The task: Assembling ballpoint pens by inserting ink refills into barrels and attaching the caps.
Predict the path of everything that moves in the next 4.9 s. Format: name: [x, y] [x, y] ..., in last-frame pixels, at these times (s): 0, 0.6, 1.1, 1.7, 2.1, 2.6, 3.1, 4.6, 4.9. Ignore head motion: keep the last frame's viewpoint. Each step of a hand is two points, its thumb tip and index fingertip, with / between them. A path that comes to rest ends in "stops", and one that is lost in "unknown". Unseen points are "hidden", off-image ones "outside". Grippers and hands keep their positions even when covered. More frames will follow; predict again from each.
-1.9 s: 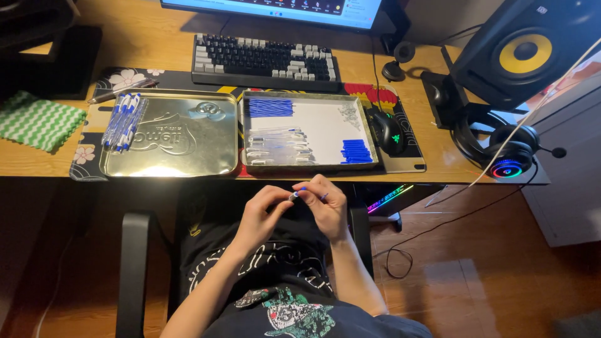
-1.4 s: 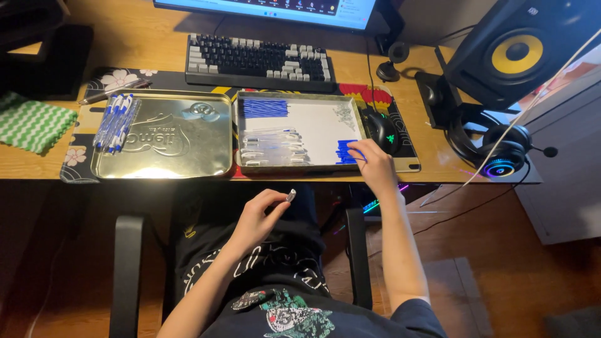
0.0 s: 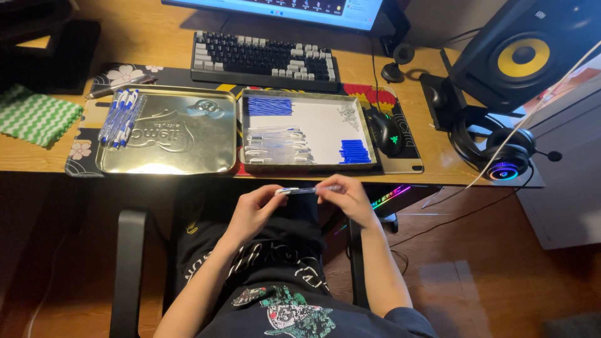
clear pen barrel with white clip: [302, 191] [313, 158] [283, 121] [273, 134] hidden hidden hidden hidden hidden
blue ink refill: [336, 188] [337, 165] [311, 128] [276, 121] [286, 118] [291, 133] [352, 95] [278, 137] [291, 109]
blue ink refill: hidden [289, 188] [301, 190] [297, 185] [288, 174] [266, 163] [271, 161] [258, 129] [269, 105]
left hand: [283, 196]/[285, 190] [286, 197]/[291, 193] [294, 203]/[299, 202] [289, 198]/[294, 199] [281, 192]/[287, 193] [263, 180]/[270, 180] [268, 182]/[275, 182] [258, 177]/[268, 172] [255, 177]/[264, 172]
right hand: [317, 191]/[314, 186] [308, 162]/[308, 153] [293, 129]/[290, 122] [278, 129]/[281, 131] [281, 127]/[278, 125] [272, 144]/[266, 140] [344, 110]/[344, 107] [257, 143]/[253, 135] [281, 110]/[279, 105]

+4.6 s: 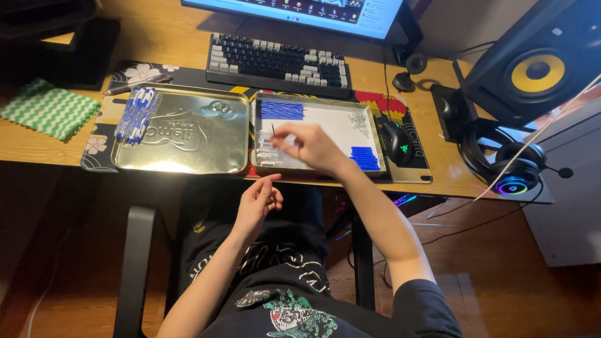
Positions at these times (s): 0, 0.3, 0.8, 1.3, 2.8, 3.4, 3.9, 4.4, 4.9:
clear pen barrel with white clip: hidden hidden hidden hidden [239, 171] [272, 190] [282, 199] stops
blue ink refill: [293, 142] [305, 114] [324, 127] [348, 141] [346, 187] [330, 194] [309, 205] [309, 208] [316, 202]
blue ink refill: [274, 132] [283, 109] [279, 109] hidden hidden hidden hidden hidden hidden
blue pen plunger: hidden hidden hidden hidden [247, 169] [276, 184] [267, 174] [264, 175] [274, 179]
left hand: [270, 180]/[279, 176] [267, 180]/[276, 175] [267, 180]/[274, 176] [247, 160]/[251, 152] [238, 174]/[222, 151] [280, 192]/[282, 184] [272, 183]/[274, 173] [277, 186]/[273, 174] [287, 195]/[286, 183]
right hand: [273, 146]/[269, 138] [295, 115]/[293, 110] [287, 113]/[287, 109] [331, 144]/[321, 143] [347, 176]/[328, 171] [323, 187]/[306, 189] [299, 199]/[285, 194] [294, 200]/[284, 191] [299, 196]/[287, 192]

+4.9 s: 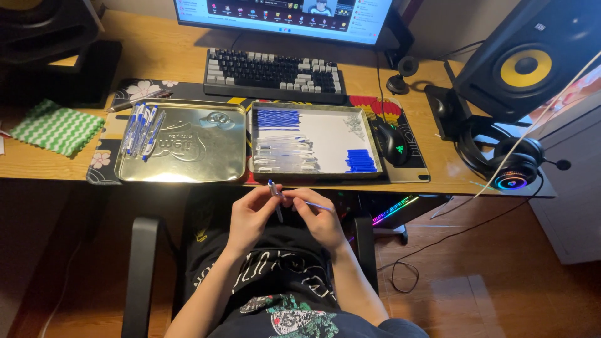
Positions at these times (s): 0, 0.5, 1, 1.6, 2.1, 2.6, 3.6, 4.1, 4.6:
clear pen barrel with white clip: [276, 200] [279, 198] [285, 200] [288, 205] [299, 214] [300, 212] [290, 204] [316, 197] [360, 158]
blue ink refill: [310, 203] [318, 191] [306, 195] [310, 201] [356, 201] [374, 171] [313, 224] [351, 196] [391, 164]
blue pen plunger: [269, 182] [277, 185] [290, 195] [294, 197] [329, 188] [359, 165] hidden hidden hidden
left hand: [283, 198]/[281, 186] [286, 199]/[284, 191] [292, 207]/[288, 198] [294, 213]/[291, 205] [302, 223]/[306, 215] [302, 220]/[306, 213] [283, 198]/[283, 180] [293, 204]/[298, 200] [296, 208]/[301, 207]
right hand: [293, 198]/[282, 194] [308, 188]/[294, 193] [290, 201]/[290, 192] [291, 201]/[291, 195] [332, 186]/[331, 184] [362, 169]/[360, 165] [302, 225]/[298, 216] [324, 197]/[323, 189] [358, 155]/[354, 153]

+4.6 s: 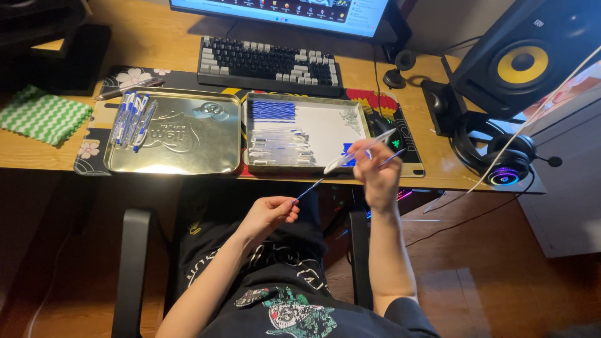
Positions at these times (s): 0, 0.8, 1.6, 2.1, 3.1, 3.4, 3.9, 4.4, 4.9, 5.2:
clear pen barrel with white clip: [359, 151] [274, 146] hidden hidden hidden hidden hidden hidden hidden hidden
clear pen barrel with white clip: [145, 125] [145, 125] [145, 125] [145, 125] [145, 125] [145, 125] [145, 125] [145, 125] [158, 124] [183, 127]
blue ink refill: [390, 158] [280, 140] [308, 147] [301, 136] [290, 117] [308, 115] [329, 114] [358, 104] [353, 125] [364, 131]
blue ink refill: [308, 191] [306, 196] [284, 170] [284, 170] [274, 115] [276, 102] hidden hidden hidden hidden
left hand: [292, 202]/[298, 201] [293, 203]/[299, 206] [276, 187]/[283, 185] [277, 186]/[283, 185] [264, 181]/[278, 180] [264, 181]/[278, 183] [271, 184]/[283, 187] [232, 160]/[241, 160] [158, 141]/[155, 145] [176, 145]/[171, 125]
right hand: [357, 148]/[353, 147] [278, 152]/[279, 148] [292, 153]/[290, 152] [352, 114]/[354, 113] [276, 115]/[273, 113] [285, 101]/[284, 95] [327, 123]/[328, 123] [354, 112]/[350, 111] [343, 127]/[342, 126] [353, 124]/[340, 128]

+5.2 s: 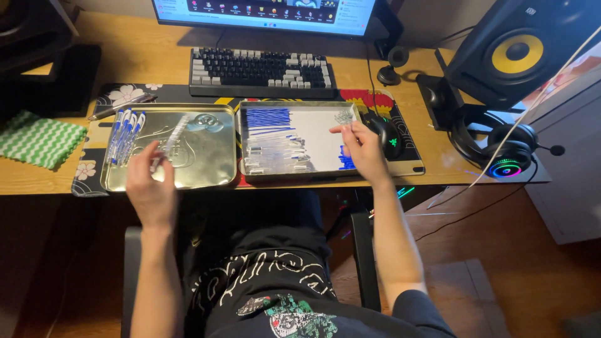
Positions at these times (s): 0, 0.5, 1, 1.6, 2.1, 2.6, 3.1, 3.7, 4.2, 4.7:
clear pen barrel with white clip: [171, 143] [262, 194] [263, 197] [264, 202] [275, 201] [278, 208] [294, 211] [296, 212] [295, 211] [287, 206]
blue ink refill: [355, 134] [308, 200] [300, 212] [306, 205] [314, 191] [307, 204] [349, 198] [370, 165] [368, 169] hidden
blue pen plunger: hidden [235, 188] [246, 192] [254, 199] [275, 195] [283, 204] [321, 192] [353, 162] [350, 164] hidden
left hand: [166, 161]/[159, 142] [258, 196]/[251, 184] [270, 198]/[265, 191] [277, 207]/[272, 198] [283, 208]/[277, 201] [284, 213]/[278, 208] [295, 221]/[297, 216] [296, 220]/[299, 214] [295, 220]/[298, 215] [290, 214]/[290, 190]
right hand: [342, 128]/[331, 133] [294, 192]/[285, 192] [282, 204]/[271, 201] [288, 201]/[278, 203] [305, 190]/[289, 184] [281, 207]/[280, 201] [325, 188]/[320, 186] [357, 164]/[354, 160] [355, 166]/[354, 166] [326, 195]/[321, 196]

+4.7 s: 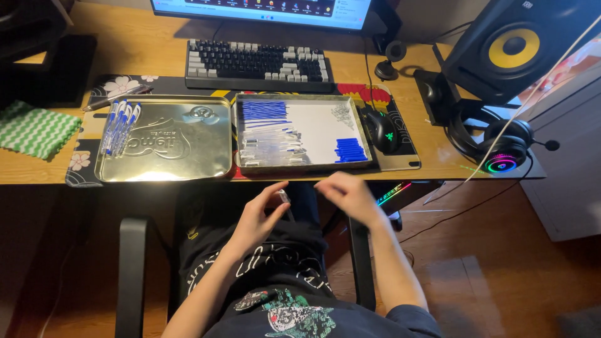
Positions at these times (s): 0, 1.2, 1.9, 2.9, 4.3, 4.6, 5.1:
clear pen barrel with white clip: [284, 197] [310, 161] [287, 121] hidden hidden hidden hidden
blue ink refill: hidden [330, 162] [310, 131] [283, 128] hidden [292, 131] hidden
blue ink refill: hidden [288, 190] [294, 186] [272, 172] [270, 168] [260, 165] [251, 135]
left hand: [287, 207]/[287, 182] [284, 200]/[288, 196] [285, 201]/[290, 198] [268, 189]/[274, 188] [267, 189]/[273, 187] [261, 186]/[270, 185] [253, 182]/[264, 177]
right hand: [323, 188]/[318, 188] [310, 162]/[309, 153] [296, 134]/[295, 126] [276, 139]/[263, 137] [334, 113]/[334, 113] [281, 131]/[275, 128] [247, 143]/[240, 138]

